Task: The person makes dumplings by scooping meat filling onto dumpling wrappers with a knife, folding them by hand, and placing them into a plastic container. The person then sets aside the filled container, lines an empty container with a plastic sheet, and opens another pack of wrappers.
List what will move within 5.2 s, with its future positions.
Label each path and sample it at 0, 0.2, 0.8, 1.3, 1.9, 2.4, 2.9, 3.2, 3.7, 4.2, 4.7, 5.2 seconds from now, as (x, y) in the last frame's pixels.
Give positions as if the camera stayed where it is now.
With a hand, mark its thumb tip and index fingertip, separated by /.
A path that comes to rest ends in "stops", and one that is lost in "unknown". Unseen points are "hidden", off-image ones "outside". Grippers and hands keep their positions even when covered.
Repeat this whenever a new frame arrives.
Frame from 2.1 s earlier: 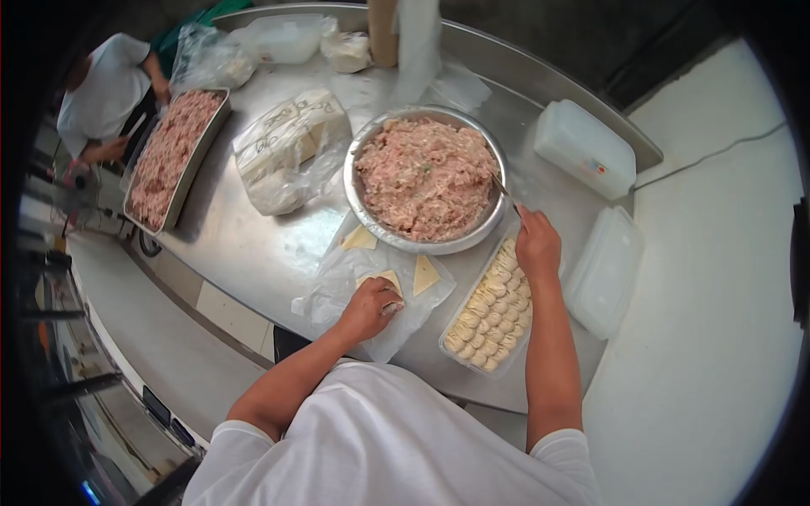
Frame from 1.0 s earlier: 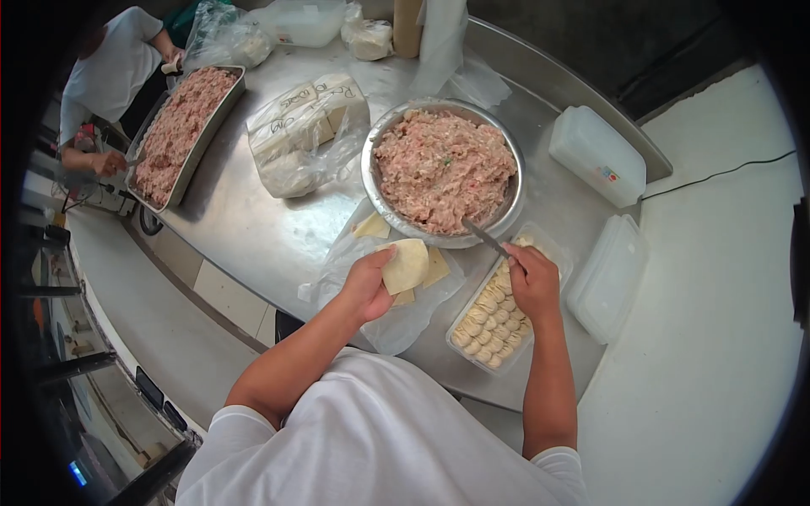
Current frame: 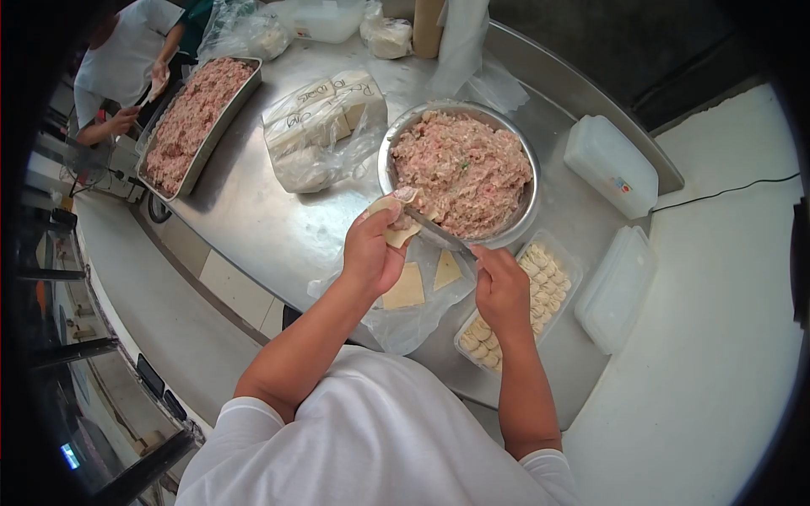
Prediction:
metal table knife: (442, 233) (465, 208) (472, 215) (441, 247) (521, 306) (577, 334) (580, 341) (570, 340) (566, 244) (514, 233) (505, 248) (462, 257)
yellow dumpling wrapper: (396, 220) (399, 213) (402, 218) (408, 222) (457, 268) (536, 330) (575, 272) (573, 273) hidden hidden hidden hidden
yellow dumpling wrapper: (404, 288) (404, 288) (404, 288) (404, 288) (404, 288) (404, 288) (404, 288) (404, 288) (404, 288) (413, 281) (384, 244) (403, 220)
left hand: (392, 200)/(404, 187) (387, 195)/(395, 186) (372, 190)/(396, 184) (390, 203)/(412, 195) (473, 283)/(468, 269) (537, 335)/(551, 323) (576, 273)/(581, 267) (570, 276)/(580, 266) (431, 308)/(440, 293) (407, 299)/(413, 291) (366, 224)/(387, 218) (387, 203)/(405, 194)
right hand: (484, 266)/(472, 246) (500, 236)/(490, 220) (504, 237)/(499, 223) (484, 280)/(474, 263) (534, 333)/(535, 323) (538, 328)/(535, 318) (547, 339)/(553, 332) (539, 343)/(544, 338) (582, 284)/(582, 266) (546, 240)/(541, 248) (521, 264)/(519, 253) (496, 290)/(492, 273)

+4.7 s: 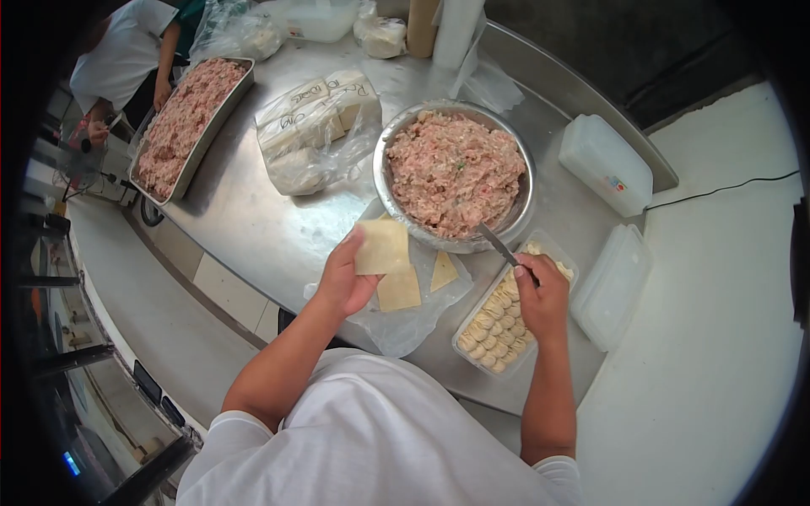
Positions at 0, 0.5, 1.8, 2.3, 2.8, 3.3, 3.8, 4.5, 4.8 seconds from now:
metal table knife: (502, 249) (460, 259) (517, 288) (582, 322) (568, 331) (561, 255) (523, 233) (482, 244) (504, 253)
yellow dumpling wrapper: (381, 247) (399, 222) (476, 297) (545, 306) (561, 266) hidden hidden hidden hidden
yellow dumpling wrapper: (399, 290) (399, 290) (399, 290) (399, 290) (399, 290) (399, 290) (406, 285) (389, 270) (395, 252)
left hand: (362, 227)/(383, 220) (384, 205)/(402, 196) (505, 291)/(506, 289) (545, 306)/(553, 300) (558, 267)/(566, 259) (458, 299)/(471, 284) (400, 298)/(401, 288) (388, 253)/(394, 247) (391, 235)/(401, 228)
right hand: (519, 265)/(517, 254) (494, 291)/(490, 274) (488, 307)/(479, 299) (547, 329)/(550, 321) (537, 333)/(541, 331) (565, 302)/(566, 281) (535, 251)/(533, 245) (513, 250)/(513, 251) (521, 266)/(517, 259)

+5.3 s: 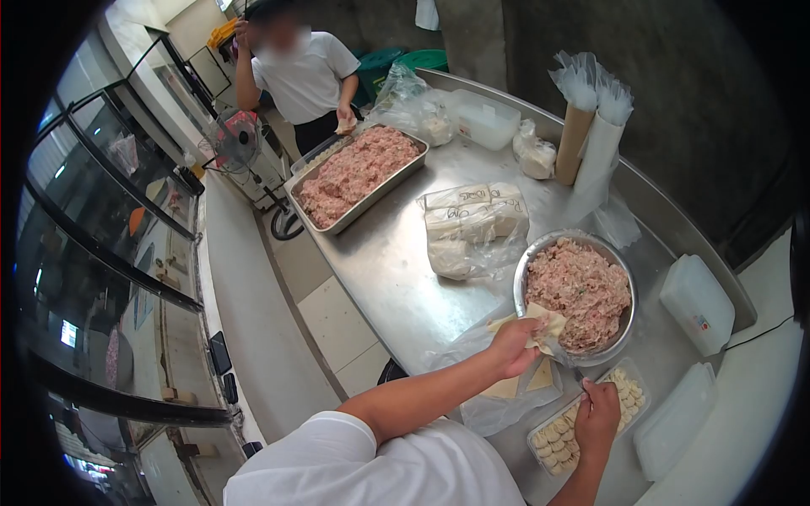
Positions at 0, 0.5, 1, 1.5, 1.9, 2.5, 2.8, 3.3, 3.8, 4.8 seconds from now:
metal table knife: (568, 363) (559, 359) (579, 369) (561, 351) (582, 333) (559, 343) (583, 334) (575, 333) (549, 355) (630, 426)
yellow dumpling wrapper: (545, 328) (532, 326) (524, 323) (527, 324) (514, 310) (514, 313) (509, 315) (517, 318) (527, 329) (604, 413)
left hand: (538, 313)/(551, 310) (525, 310)/(536, 310) (511, 301)/(525, 301) (516, 298)/(533, 300) (501, 287)/(515, 288) (500, 291)/(514, 290) (496, 292)/(511, 294) (505, 295)/(518, 295) (517, 303)/(537, 304) (617, 412)/(614, 416)
right hand: (587, 396)/(587, 379) (581, 394)/(581, 377) (585, 388)/(583, 372) (580, 372)/(579, 359) (604, 354)/(602, 345) (580, 355)/(578, 346) (608, 354)/(605, 347) (594, 358)/(591, 349) (574, 382)/(571, 371) (603, 423)/(597, 419)

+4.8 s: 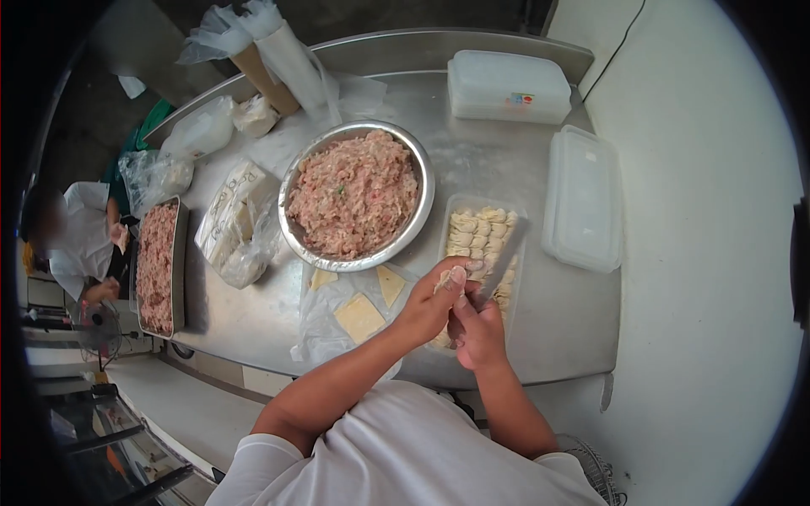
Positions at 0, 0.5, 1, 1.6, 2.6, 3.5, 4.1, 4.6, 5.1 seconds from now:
metal table knife: (500, 266) (541, 257) (534, 266) (425, 175) (347, 265) (325, 265) (318, 259) (322, 277) (391, 274)
yellow dumpling wrapper: (449, 280) (478, 230) (484, 211) hidden hidden hidden hidden hidden hidden
yellow dumpling wrapper: (359, 318) hidden hidden (367, 311) (314, 275) (287, 273) (291, 269) (295, 280) (323, 287)
left hand: (461, 268)/(472, 269) (476, 235)/(481, 226) (474, 215)/(487, 202) (367, 327)/(366, 312) (284, 265)/(306, 251) (259, 266)/(273, 252) (265, 257)/(279, 244) (315, 279)/(298, 263) (334, 280)/(328, 280)
right hand: (457, 290)/(452, 288) (509, 282)/(513, 275) (512, 291)/(517, 286) (456, 189)/(450, 184) (380, 280)/(369, 266) (367, 271)/(350, 262) (362, 262)/(347, 253) (366, 282)/(348, 272) (398, 297)/(406, 296)

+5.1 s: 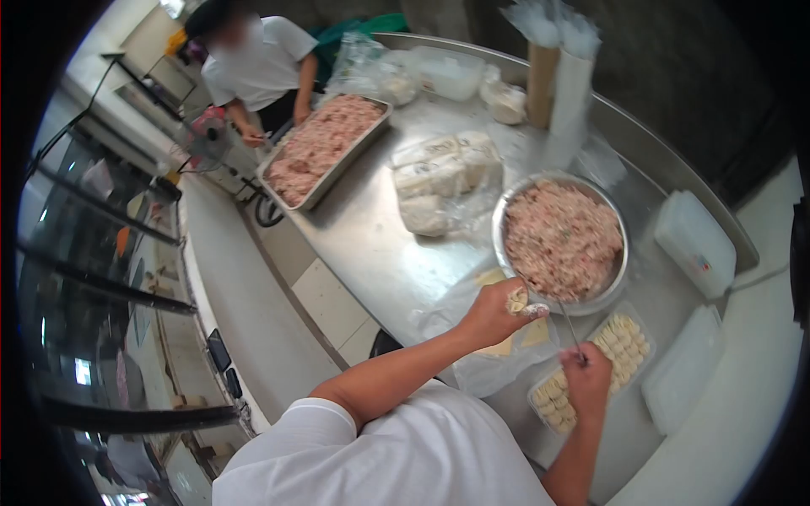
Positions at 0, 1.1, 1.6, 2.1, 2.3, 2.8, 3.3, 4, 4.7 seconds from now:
metal table knife: (571, 331) (636, 401) (630, 392) (581, 345) (587, 323) (610, 276) (588, 293) (582, 319) (614, 296)
yellow dumpling wrapper: (518, 301) (633, 323) (637, 327) hidden hidden hidden hidden hidden hidden
left hand: (535, 305)/(526, 299) (625, 321)/(636, 316) (622, 324)/(641, 318) (549, 328)/(582, 301) (509, 319)/(519, 304) (492, 354)/(498, 346) (509, 332)/(510, 324) (499, 272)/(501, 275) (492, 350)/(498, 341)
right hand: (563, 352)/(567, 355) (609, 401)/(615, 397) (611, 396)/(612, 394) (590, 377)/(594, 358) (595, 355)/(597, 340) (620, 308)/(619, 291) (600, 329)/(600, 314) (609, 346)/(602, 335) (622, 342)/(623, 323)

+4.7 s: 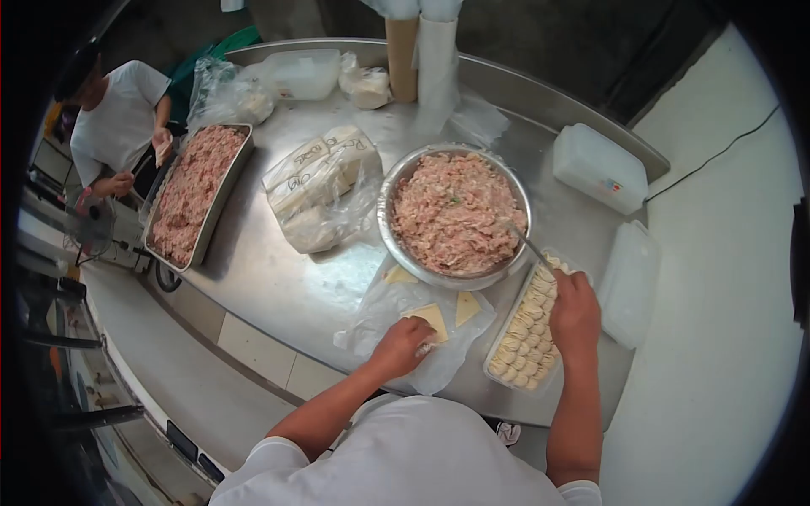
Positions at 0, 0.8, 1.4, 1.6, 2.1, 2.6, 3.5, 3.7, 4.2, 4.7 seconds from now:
metal table knife: (534, 249) (517, 274) (502, 274) (489, 275) (458, 281) (456, 266) (480, 251) (499, 267) (478, 276) (493, 274)
yellow dumpling wrapper: (428, 321) (432, 329) (420, 311) (421, 306) (431, 266) (414, 264) (394, 255) (398, 269) (389, 290) (405, 298)
left hand: (429, 341)/(431, 331) (427, 325)/(426, 317) (408, 290)/(419, 288) (410, 287)/(423, 284) (414, 247)/(430, 240) (408, 249)/(413, 235) (369, 239)/(387, 230) (374, 251)/(391, 243) (370, 271)/(387, 265) (385, 277)/(401, 271)
right hand: (558, 290)/(553, 272) (544, 292)/(539, 290) (533, 281)/(529, 283) (523, 276)/(518, 273) (496, 309)/(491, 296) (499, 292)/(492, 279) (518, 280)/(511, 270) (525, 279)/(514, 264) (516, 287)/(503, 274) (521, 285)/(517, 276)

